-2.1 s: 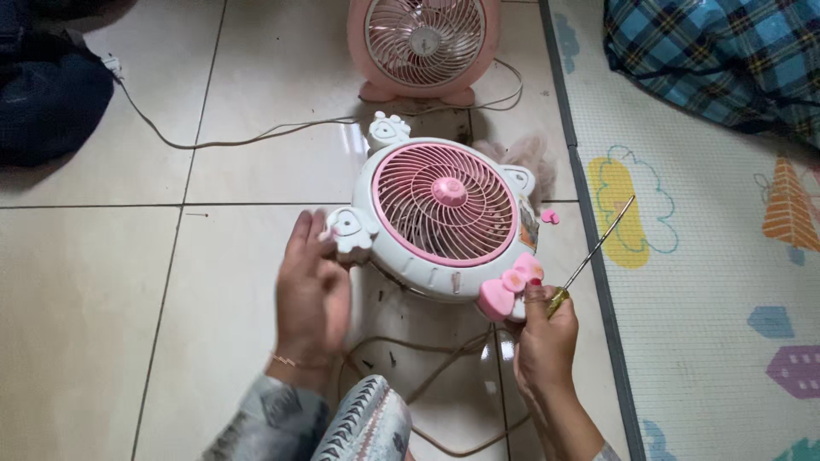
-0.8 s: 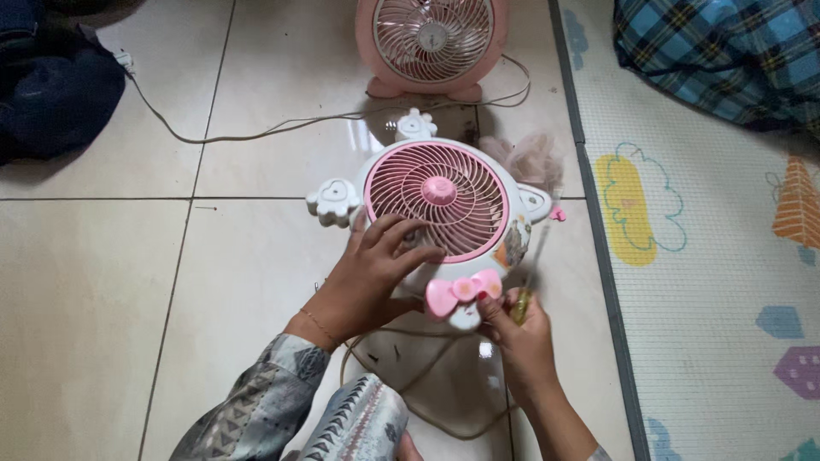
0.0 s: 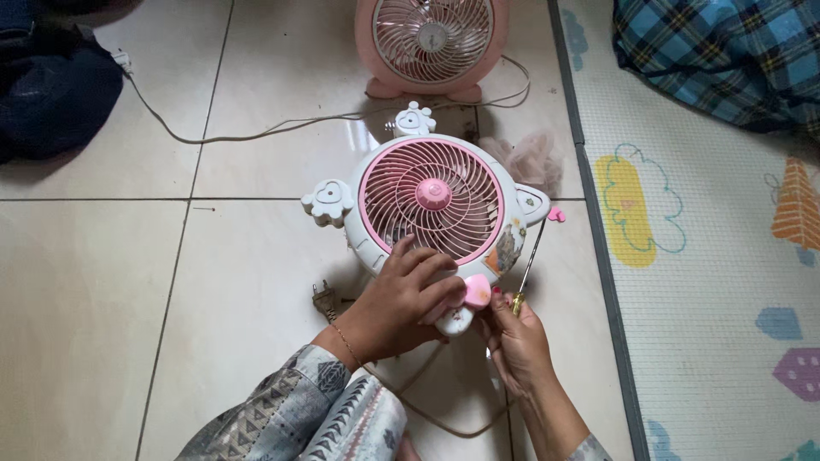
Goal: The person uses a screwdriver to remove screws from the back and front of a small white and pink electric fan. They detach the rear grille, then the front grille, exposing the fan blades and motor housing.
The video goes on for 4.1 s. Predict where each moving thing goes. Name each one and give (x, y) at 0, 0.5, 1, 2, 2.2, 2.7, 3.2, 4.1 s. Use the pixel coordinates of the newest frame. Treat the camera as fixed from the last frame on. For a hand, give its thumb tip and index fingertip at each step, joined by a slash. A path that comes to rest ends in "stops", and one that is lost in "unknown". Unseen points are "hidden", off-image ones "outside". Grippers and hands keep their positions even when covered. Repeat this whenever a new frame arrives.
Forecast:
small white and pink electric fan: (432, 213) (437, 212) (447, 221) (484, 227) (479, 228) (483, 219) (479, 217) (463, 253)
long screwdriver with yellow handle: (527, 273) (538, 267) (575, 248) (588, 139) (590, 136) (567, 157) (556, 162) (561, 303)
left hand: (446, 338)/(461, 285) (442, 329)/(465, 295) (464, 321)/(497, 265) (452, 270)/(468, 214) (440, 249)/(464, 223) (452, 235)/(452, 212) (465, 218)/(438, 179) (506, 238)/(516, 175)
right hand: (501, 294)/(495, 297) (506, 283)/(510, 289) (533, 278)/(535, 286) (491, 206)/(522, 214) (495, 210)/(518, 213) (496, 223)/(513, 233) (497, 224)/(492, 228) (564, 328)/(535, 322)

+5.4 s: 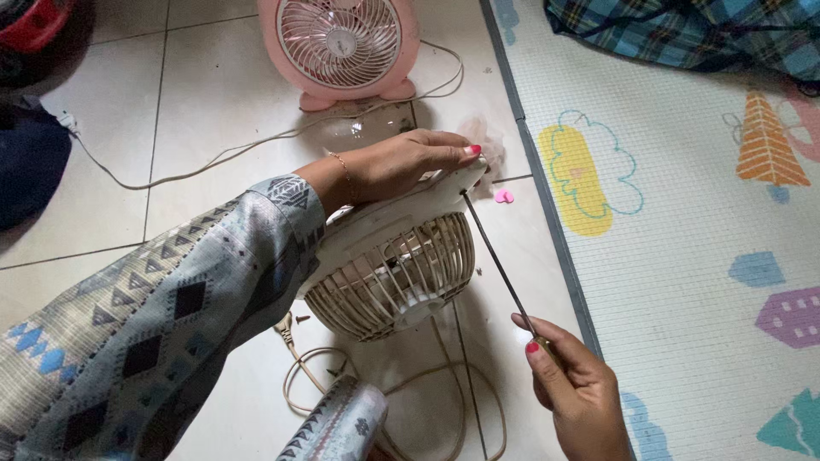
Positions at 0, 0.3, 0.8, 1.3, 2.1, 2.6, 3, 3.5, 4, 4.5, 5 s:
long screwdriver with yellow handle: (514, 297) (527, 295) (537, 274) (540, 259) (542, 255) (545, 250) (558, 272) (554, 262) (553, 276) (560, 256) (566, 262)
left hand: (470, 151)/(480, 158) (468, 148)/(479, 154) (463, 144)/(475, 156) (464, 142)/(474, 154) (464, 136)/(473, 154) (467, 137)/(477, 150) (467, 138)/(477, 153) (470, 140)/(477, 158) (476, 144)/(494, 151) (494, 208)/(493, 199) (500, 175)/(511, 174)
right hand: (529, 342)/(519, 324) (574, 315)/(526, 328) (571, 300)/(573, 305) (580, 299)/(588, 291) (580, 287)/(583, 268) (579, 289)/(580, 272) (594, 298)/(558, 287) (582, 292)/(570, 286) (587, 285)/(558, 279) (575, 293)/(582, 277) (603, 290)/(578, 287)

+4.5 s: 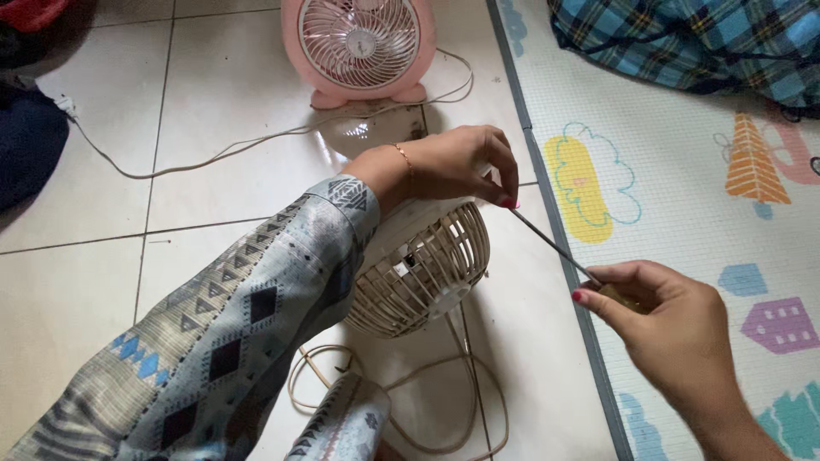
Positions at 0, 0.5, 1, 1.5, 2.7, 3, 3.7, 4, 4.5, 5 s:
small white and pink electric fan: (410, 246) (411, 249) (419, 249) (412, 248) (420, 245) (421, 250) (425, 252) (434, 265) (435, 258) (430, 262)
long screwdriver with yellow handle: (571, 261) (576, 267) (592, 264) (594, 257) (590, 240) (563, 268) (586, 240) (572, 265) (578, 161) (524, 149)
left hand: (512, 212)/(510, 203) (518, 179)/(527, 179) (515, 211)/(520, 208) (522, 197)/(508, 201) (500, 160)/(509, 156) (499, 153)/(507, 155) (486, 163)/(497, 156) (478, 184)/(501, 169) (490, 194)/(518, 164) (481, 194)/(517, 163)
right hand: (586, 299)/(592, 283) (612, 297)/(586, 293) (644, 271)/(616, 274) (636, 274)/(641, 253) (623, 275)/(621, 263) (600, 286)/(578, 287) (617, 276)/(607, 280) (591, 303)/(599, 304) (555, 204)/(541, 203) (518, 170)/(516, 178)

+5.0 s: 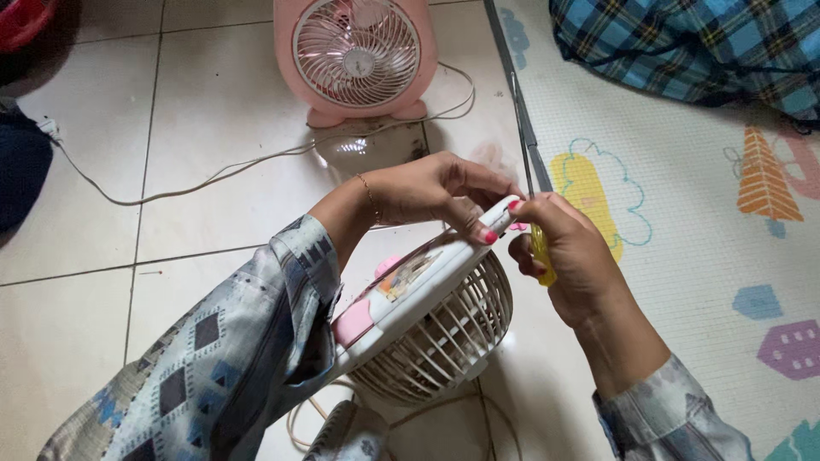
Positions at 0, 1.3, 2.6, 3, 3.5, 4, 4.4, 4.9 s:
small white and pink electric fan: (425, 302) (420, 310) (375, 252) (405, 260) (416, 253) stops
long screwdriver with yellow handle: (529, 182) (565, 185) (408, 192) (410, 260) (407, 276) (387, 295) (361, 294) (356, 278)
left hand: (481, 233)/(520, 195) (338, 300)/(358, 281) (318, 289)/(296, 249) (327, 313)/(332, 290) (341, 320)/(343, 292) (340, 322)/(343, 293) (341, 320)/(348, 294) (348, 318)/(355, 295)
right hand: (522, 204)/(519, 212) (526, 257)/(515, 235) (427, 207)/(417, 179) (425, 259)/(434, 235) (435, 276)/(435, 261) (411, 307)/(414, 284) (368, 306)/(370, 287) (364, 286)/(378, 276)

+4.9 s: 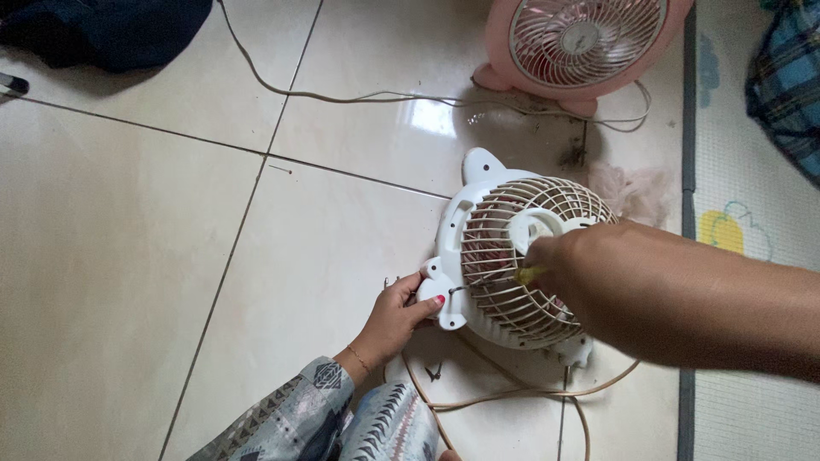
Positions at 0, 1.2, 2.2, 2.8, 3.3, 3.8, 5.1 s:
long screwdriver with yellow handle: (518, 277) (482, 288) (498, 287) (476, 294) hidden hidden hidden
left hand: (439, 299)/(444, 276) (444, 302)/(449, 280) (439, 305)/(444, 278) (431, 306)/(427, 268) (444, 294)/(453, 282) (439, 295)/(439, 286) (433, 274)/(423, 267)
right hand: (536, 290)/(537, 282) (518, 298)/(474, 265) (535, 290)/(544, 292) (504, 301)/(506, 286) (444, 317)/(451, 286) (449, 306)/(450, 279) (436, 276)/(442, 260)

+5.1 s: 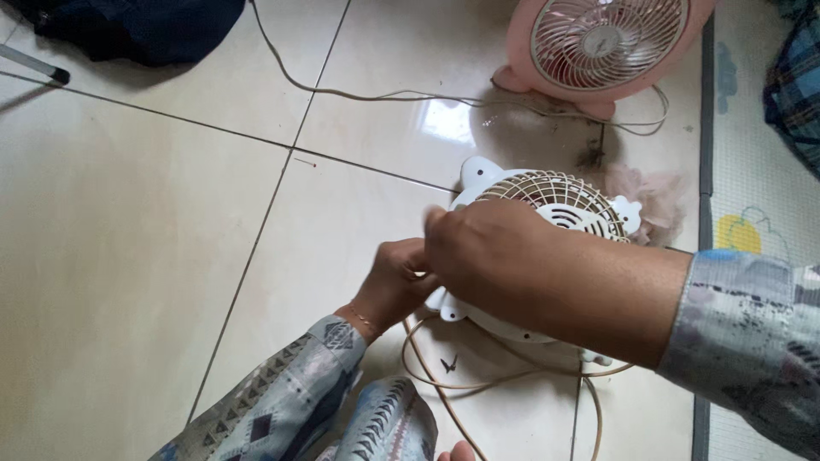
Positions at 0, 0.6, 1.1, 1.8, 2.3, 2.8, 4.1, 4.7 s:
small white and pink electric fan: (537, 252) (538, 253) (535, 256) (534, 257) (529, 254) (540, 244) (613, 231) (625, 228)
long screwdriver with yellow handle: hidden hidden hidden hidden (533, 211) (512, 265) (619, 250) (614, 230)
left hand: (447, 269)/(437, 262) (446, 272)/(445, 267) (438, 276)/(431, 271) (438, 281)/(438, 274) (460, 329)/(427, 262) (429, 265)/(434, 240) (580, 342)/(614, 236) (592, 329)/(641, 251)
right hand: (453, 269)/(458, 254) (464, 271)/(468, 256) (438, 266)/(454, 266) (446, 271)/(454, 260) (543, 226)/(573, 248) (516, 303)/(552, 262) (603, 284)/(627, 278) (603, 283)/(627, 283)

